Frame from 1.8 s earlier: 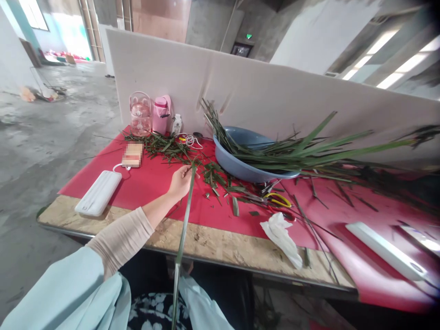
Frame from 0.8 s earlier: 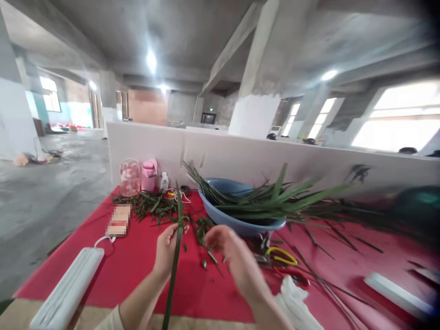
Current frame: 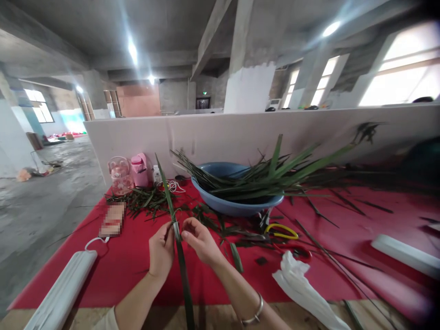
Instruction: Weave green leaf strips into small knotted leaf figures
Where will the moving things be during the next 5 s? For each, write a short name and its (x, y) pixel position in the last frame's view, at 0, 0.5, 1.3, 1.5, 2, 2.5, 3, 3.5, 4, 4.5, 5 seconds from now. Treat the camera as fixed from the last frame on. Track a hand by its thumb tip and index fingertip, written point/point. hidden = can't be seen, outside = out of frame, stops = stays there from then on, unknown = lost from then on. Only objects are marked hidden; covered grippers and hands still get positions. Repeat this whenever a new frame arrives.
knotted green leaf strip figure: (176, 226) (174, 231) (170, 224) (171, 222) (165, 223) (161, 224) (164, 223) (170, 223) (177, 224) (180, 226) (177, 234)
left hand: (175, 226)/(178, 224) (176, 229)/(177, 224) (172, 223)/(178, 218) (171, 225)/(175, 215) (173, 223)/(170, 216) (168, 223)/(169, 219) (171, 226)/(171, 218) (177, 227)/(179, 225) (175, 226)/(174, 220) (178, 230)/(185, 211) (177, 235)/(179, 234)
right hand: (182, 230)/(183, 229) (177, 232)/(171, 239) (178, 229)/(177, 229) (181, 229)/(177, 227) (179, 234)/(170, 230) (176, 238)/(167, 233) (174, 237)/(168, 230) (177, 230)/(176, 230) (179, 230)/(179, 236) (184, 232)/(186, 240) (181, 241)/(177, 239)

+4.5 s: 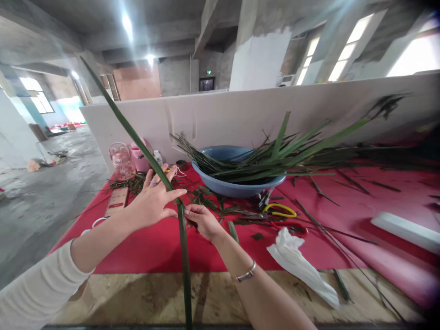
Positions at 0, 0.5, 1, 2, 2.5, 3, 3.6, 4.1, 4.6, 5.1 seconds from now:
knotted green leaf strip figure: (180, 205) (177, 213) (184, 201) (187, 203) (182, 207) (187, 208) (172, 195) (181, 199) (178, 206) (169, 197)
left hand: (177, 209)/(184, 191) (176, 213)/(179, 212) (171, 206)/(166, 189) (187, 196)/(184, 205) (181, 219)/(185, 221) (183, 217)/(192, 210) (172, 201)/(178, 199) (180, 206)/(186, 207) (178, 211)/(184, 209) (173, 204)/(179, 208)
right hand: (184, 211)/(186, 218) (181, 219)/(177, 218) (188, 205)/(185, 208) (192, 205)/(188, 207) (185, 209)/(180, 211) unknown

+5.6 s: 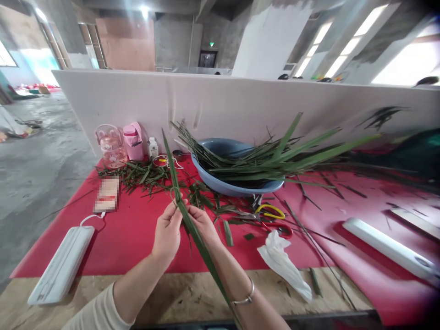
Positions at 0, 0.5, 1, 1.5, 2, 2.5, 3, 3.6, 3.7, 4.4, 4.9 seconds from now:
knotted green leaf strip figure: (179, 199) (172, 215) (172, 223) (177, 220) (182, 215) (185, 220) (172, 199) (164, 202) (165, 205) (181, 206) (179, 206)
left hand: (184, 208)/(186, 200) (172, 220)/(176, 209) (174, 227)/(178, 224) (179, 224)/(179, 217) (183, 227)/(186, 219) (187, 229)/(194, 226) (174, 204)/(175, 208) (167, 208)/(167, 210) (168, 209)/(168, 212) (176, 212)/(179, 220) (179, 213)/(178, 221)
right hand: (181, 212)/(179, 216) (183, 221)/(183, 230) (182, 231)/(182, 236) (182, 224)/(181, 231) (183, 226)/(182, 231) (187, 231)/(185, 236) (188, 220)/(180, 217) (197, 202)/(188, 210) (193, 206)/(185, 225) (182, 205)/(180, 193) (198, 202)/(195, 207)

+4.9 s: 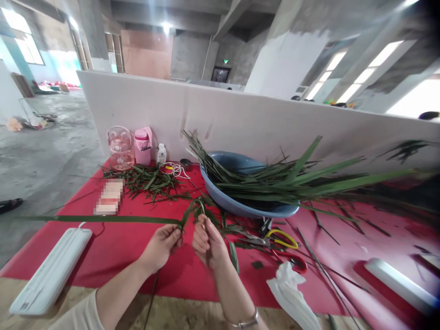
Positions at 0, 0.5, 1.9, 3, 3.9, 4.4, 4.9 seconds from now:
knotted green leaf strip figure: (184, 220) (189, 225) (186, 219) (176, 219) stops
left hand: (183, 228)/(181, 236) (187, 234)/(188, 234) (184, 229)/(183, 228) (173, 219)/(175, 214) (175, 220)/(175, 225) (176, 220)/(177, 214) (174, 220)/(177, 217)
right hand: (206, 219)/(201, 223) (205, 214)/(198, 207) (188, 223)/(182, 222) (177, 228)/(171, 223) (182, 231)/(176, 218) (182, 228)/(173, 214) (180, 225)/(173, 214)

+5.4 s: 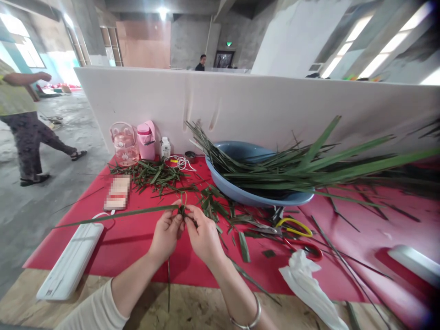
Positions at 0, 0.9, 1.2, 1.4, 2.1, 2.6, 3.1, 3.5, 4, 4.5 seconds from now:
knotted green leaf strip figure: (182, 210) (181, 212) (185, 214) (187, 217) stops
left hand: (183, 213)/(182, 208) (185, 214)/(182, 223) (187, 217)/(184, 225) (189, 222)/(187, 226) (187, 219)/(188, 215) (190, 222)/(189, 222) (190, 221)/(186, 222) stops
right hand: (189, 218)/(183, 207) (187, 217)/(181, 210) (190, 218)/(189, 214) (192, 219)/(189, 217) (194, 225)/(186, 227) (195, 224)/(188, 232) (192, 223)/(187, 233) (190, 222)/(186, 227) stops

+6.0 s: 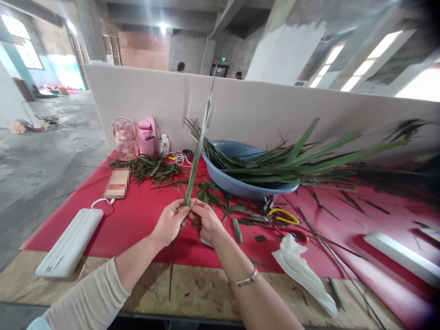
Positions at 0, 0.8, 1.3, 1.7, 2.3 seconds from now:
knotted green leaf strip figure: (187, 204) (175, 199) (185, 203) (187, 203) (181, 198)
left hand: (192, 206)/(193, 204) (181, 198)/(178, 197) (182, 208)/(181, 202) (187, 204)/(186, 199) (182, 200)/(183, 196)
right hand: (189, 204)/(191, 207) (189, 201)/(188, 201) (189, 207)/(187, 206) (196, 205)/(190, 193) (192, 204)/(184, 204)

